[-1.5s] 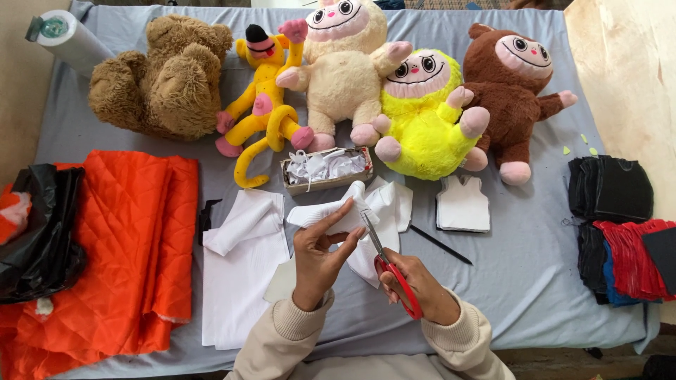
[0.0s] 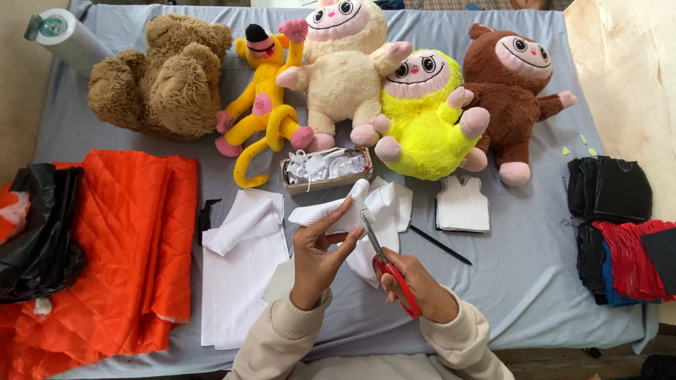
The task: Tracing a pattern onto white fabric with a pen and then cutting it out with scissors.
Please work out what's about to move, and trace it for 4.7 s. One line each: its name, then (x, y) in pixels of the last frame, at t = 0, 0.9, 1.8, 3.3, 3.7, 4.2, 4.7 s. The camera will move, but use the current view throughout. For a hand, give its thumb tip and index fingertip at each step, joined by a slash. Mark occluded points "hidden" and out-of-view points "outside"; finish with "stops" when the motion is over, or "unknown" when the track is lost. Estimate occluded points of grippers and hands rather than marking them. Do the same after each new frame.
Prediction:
red-handled scissors: (387, 266) (388, 263) (390, 263) (393, 278) stops
white fabric with traced pattern: (361, 220) (362, 220) (361, 219) (363, 228) (360, 236) stops
left hand: (364, 231)/(350, 200) (370, 235)/(358, 204) (354, 227)/(336, 200) (337, 217)/(353, 211) (338, 237)/(356, 213) (342, 243)/(355, 201) (353, 260)/(360, 230)
right hand: (386, 279)/(377, 277) (383, 271)/(382, 279) (377, 266)/(379, 273) (390, 289)/(396, 295) stops

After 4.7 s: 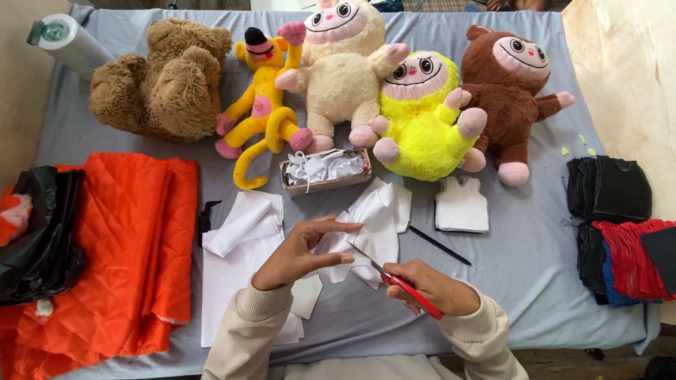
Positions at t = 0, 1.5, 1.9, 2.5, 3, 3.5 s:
left hand: (351, 260)/(359, 230) (357, 238)/(358, 206) (357, 238)/(358, 205) (359, 237)/(355, 201) stops
right hand: (389, 292)/(396, 296) (389, 283)/(393, 289) (390, 283)/(392, 289) (378, 278)/(387, 288) (378, 279)/(387, 287) (384, 284)/(386, 288)

